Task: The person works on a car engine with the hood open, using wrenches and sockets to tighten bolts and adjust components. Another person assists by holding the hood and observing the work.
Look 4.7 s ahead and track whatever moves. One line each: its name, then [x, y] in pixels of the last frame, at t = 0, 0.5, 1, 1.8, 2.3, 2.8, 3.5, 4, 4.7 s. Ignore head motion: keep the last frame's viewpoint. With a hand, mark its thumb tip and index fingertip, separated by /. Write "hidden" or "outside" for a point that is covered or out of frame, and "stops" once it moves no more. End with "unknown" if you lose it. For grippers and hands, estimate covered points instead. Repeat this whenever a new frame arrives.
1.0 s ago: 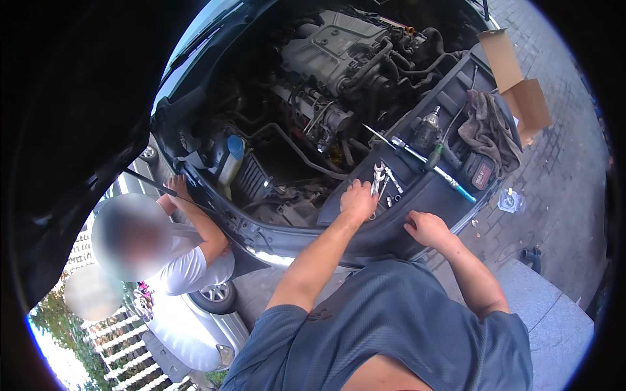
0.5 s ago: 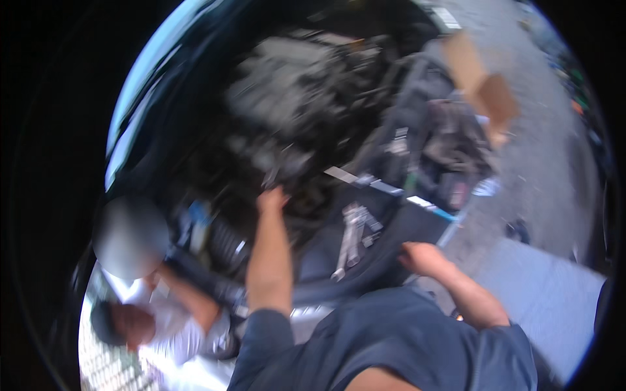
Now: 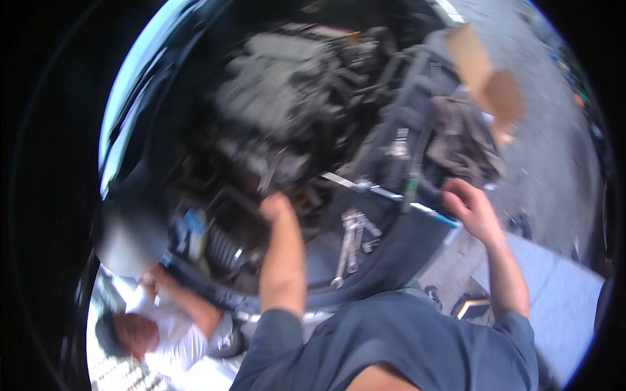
small dark metal fitting: hidden [274, 196] [371, 241] [474, 257] hidden hidden hidden hidden hidden
long dark bolt: hidden hidden hidden [478, 115] [478, 115] [438, 143] [336, 211] [291, 190] hidden
left hand: [276, 195]/[276, 198] [277, 196]/[281, 196] [364, 235]/[366, 236] [384, 260]/[388, 262] [344, 263]/[346, 262] [351, 250]/[354, 251] [276, 188]/[262, 183] [275, 183]/[275, 182] [275, 186]/[276, 184]
right hand: [446, 198]/[444, 194] [412, 226]/[409, 219] [379, 254]/[378, 236] [474, 264]/[477, 256] [488, 132]/[488, 130] [485, 121]/[482, 115] [331, 218]/[324, 209] [292, 196]/[289, 188] [283, 192]/[285, 186]

